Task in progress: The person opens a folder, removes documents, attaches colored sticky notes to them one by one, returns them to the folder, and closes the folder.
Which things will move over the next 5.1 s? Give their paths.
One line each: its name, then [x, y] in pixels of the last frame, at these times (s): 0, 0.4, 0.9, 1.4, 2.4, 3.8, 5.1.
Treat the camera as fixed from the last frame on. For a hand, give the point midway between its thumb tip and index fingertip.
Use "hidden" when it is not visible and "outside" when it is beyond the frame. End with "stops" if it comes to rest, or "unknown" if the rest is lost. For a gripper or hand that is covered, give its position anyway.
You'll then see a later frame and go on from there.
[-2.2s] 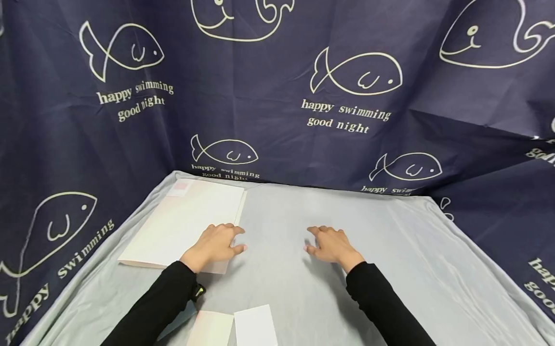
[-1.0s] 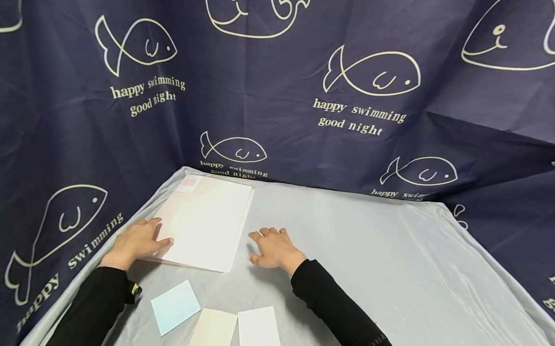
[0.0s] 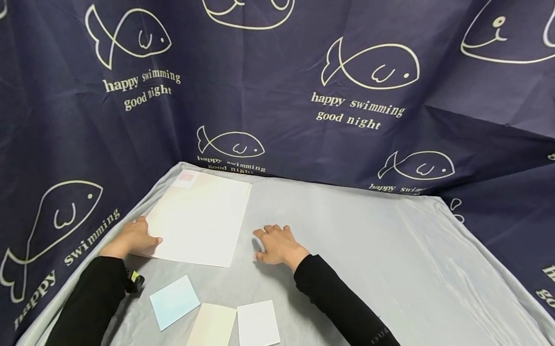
pale pink folder: [199, 218] [199, 218] [200, 217] [204, 217] [276, 221] [305, 239] [304, 238]
left hand: [144, 233] [148, 228] [149, 227] [154, 225] [226, 225] [263, 247] [278, 286]
right hand: [250, 246] [252, 246] [253, 246] [263, 232] [317, 221] [357, 253] [352, 279]

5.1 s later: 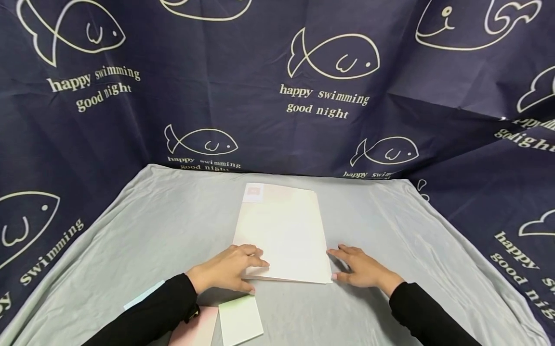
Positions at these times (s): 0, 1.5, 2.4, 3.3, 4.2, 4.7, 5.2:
pale pink folder: [280, 232] [281, 231] [279, 217] [254, 222] [243, 221] stops
left hand: [257, 282] [255, 273] [248, 259] [227, 250] [189, 229] [202, 232] [194, 234]

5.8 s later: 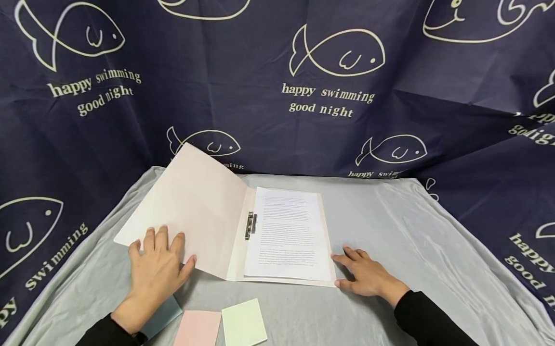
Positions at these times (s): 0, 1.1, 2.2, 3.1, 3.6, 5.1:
left hand: [180, 247] [175, 276] [233, 262] [240, 265] stops
right hand: [333, 272] [333, 272] [331, 273] [329, 272] [329, 273] [324, 247]

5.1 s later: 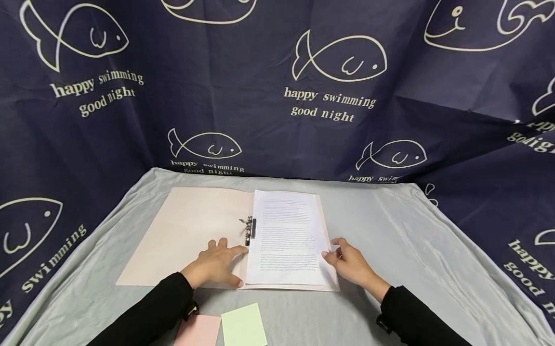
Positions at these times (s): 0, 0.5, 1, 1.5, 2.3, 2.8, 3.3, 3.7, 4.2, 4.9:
stack of printed documents: [287, 236] [289, 237] [289, 237] [290, 230] [308, 230] [307, 248] stops
left hand: [240, 271] [241, 271] [241, 272] [241, 271] [236, 262] stops
right hand: [325, 251] [320, 257] [323, 255] [324, 251] [344, 253] [342, 267] [340, 270] [340, 267] [338, 260] [258, 299]

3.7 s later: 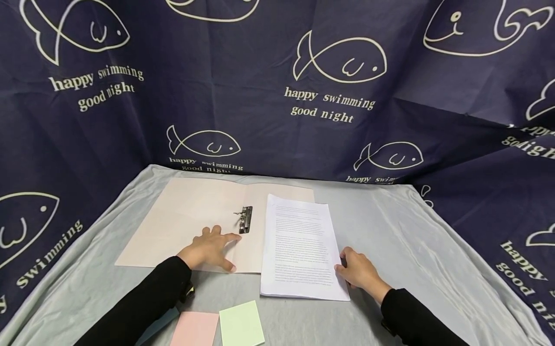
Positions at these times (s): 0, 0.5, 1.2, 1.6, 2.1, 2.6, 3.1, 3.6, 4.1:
green sticky note pad: [241, 325] [241, 325] [241, 325] [241, 325] [240, 328] [240, 328] [246, 314] [279, 256] [294, 242]
left hand: [233, 256] [231, 257] [232, 258] [232, 258] [231, 258] [231, 258] [232, 258] [233, 259] [262, 249]
right hand: [337, 266] [336, 259] [257, 297] [235, 344] [235, 344] [234, 345] [242, 326] [276, 268] [292, 252]

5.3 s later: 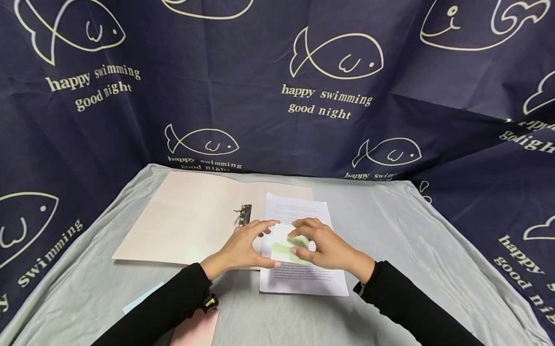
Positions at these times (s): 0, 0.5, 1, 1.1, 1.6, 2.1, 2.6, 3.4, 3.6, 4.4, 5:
green sticky note pad: [290, 243] [290, 245] [287, 242] [287, 243] [284, 247] [283, 250] [281, 250] [276, 253] [273, 255] [265, 291] [263, 328]
single green sticky note: hidden hidden hidden hidden [289, 240] [294, 233] [298, 227] [305, 222] [310, 220] [308, 219] [303, 210]
left hand: [277, 244] [276, 245] [275, 238] [274, 237] [273, 241] [272, 243] [268, 244] [263, 248] [260, 250] [254, 284] [255, 321]
right hand: [289, 246] [296, 239] [294, 240] [291, 243] [293, 239] [299, 231] [307, 226] [316, 222] [320, 221] [315, 218] [308, 208]

